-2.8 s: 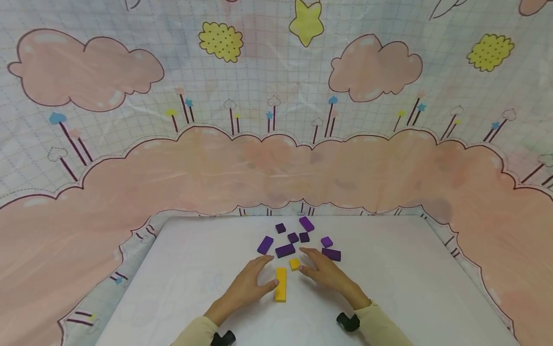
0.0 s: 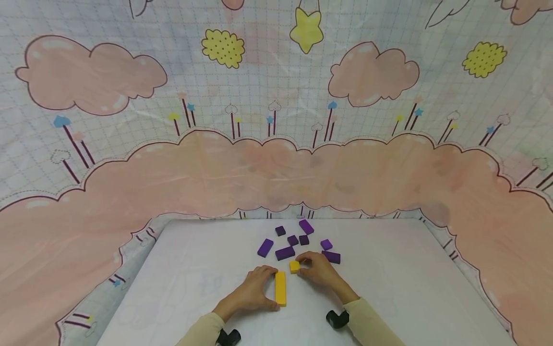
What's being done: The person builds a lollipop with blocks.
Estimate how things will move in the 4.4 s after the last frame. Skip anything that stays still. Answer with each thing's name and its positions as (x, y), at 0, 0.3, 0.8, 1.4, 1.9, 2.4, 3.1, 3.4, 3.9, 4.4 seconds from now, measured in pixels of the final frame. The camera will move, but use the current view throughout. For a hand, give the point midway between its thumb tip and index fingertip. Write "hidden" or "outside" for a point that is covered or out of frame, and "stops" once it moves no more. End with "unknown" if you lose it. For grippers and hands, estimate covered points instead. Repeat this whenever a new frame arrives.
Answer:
long yellow block: (281, 288) (281, 288) (289, 293) (298, 304) stops
small yellow cube: (295, 266) (295, 266) (299, 266) (304, 272) (304, 277) (302, 278) stops
left hand: (274, 288) (275, 288) (283, 292) (292, 304) stops
right hand: (291, 266) (291, 266) (296, 267) (300, 274) (300, 277) (299, 279) stops

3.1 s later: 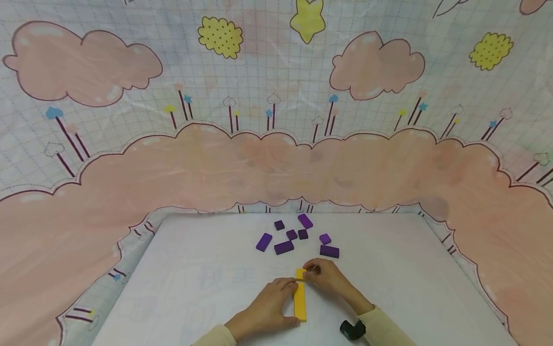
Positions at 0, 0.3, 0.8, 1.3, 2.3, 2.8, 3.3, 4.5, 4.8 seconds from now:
right hand: (298, 273) (297, 272) (296, 273) (295, 271) (292, 269) (291, 270) (291, 270) (298, 262) (305, 260)

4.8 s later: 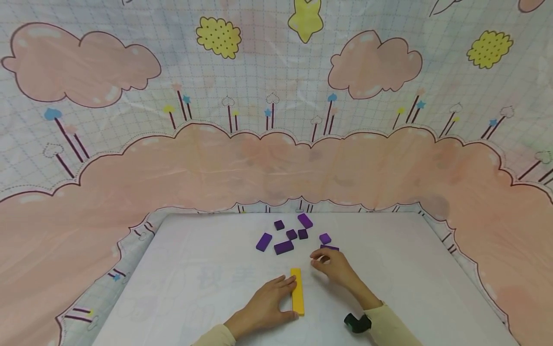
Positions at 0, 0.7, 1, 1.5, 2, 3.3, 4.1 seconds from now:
right hand: (305, 260) (326, 254) (331, 253) (333, 251) (331, 251) (330, 254) (325, 256)

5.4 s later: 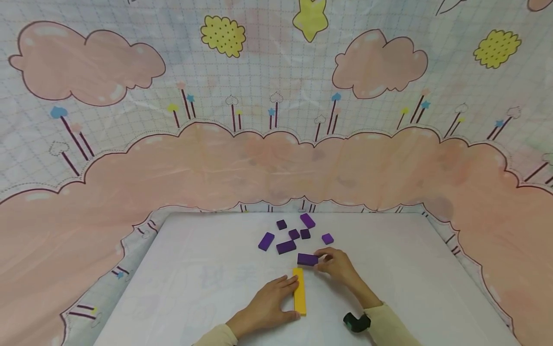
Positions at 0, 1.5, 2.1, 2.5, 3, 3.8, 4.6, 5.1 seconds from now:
dark purple rectangular block: (308, 259) (298, 264) stops
right hand: (309, 260) (299, 263) (298, 264) (298, 264) (300, 261) (311, 250) (329, 243) (329, 239)

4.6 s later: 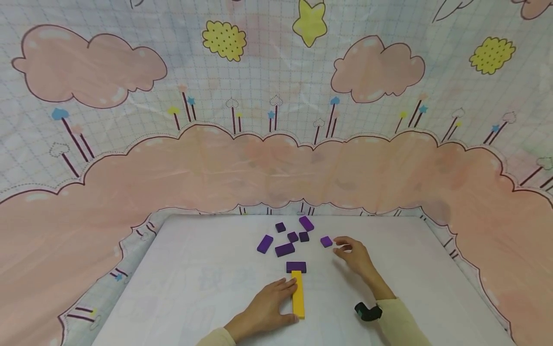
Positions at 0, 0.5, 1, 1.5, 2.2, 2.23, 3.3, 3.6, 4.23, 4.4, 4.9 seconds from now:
small bright purple cube: (327, 241) (327, 241) (327, 241) (326, 241) (325, 242) (326, 242) (318, 246) (314, 246) (307, 247) (305, 247) (302, 249)
right hand: (328, 245) (328, 241) (324, 239) (322, 241) (322, 243) (322, 243) (314, 245) (310, 246) (303, 247) (301, 248) (297, 250)

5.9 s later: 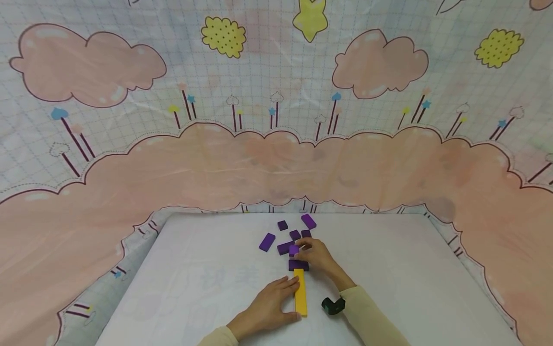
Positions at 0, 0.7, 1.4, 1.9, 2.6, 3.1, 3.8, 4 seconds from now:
right hand: (289, 250) (288, 254) (288, 255) (289, 254) (290, 251) (294, 241) (303, 232) (304, 231)

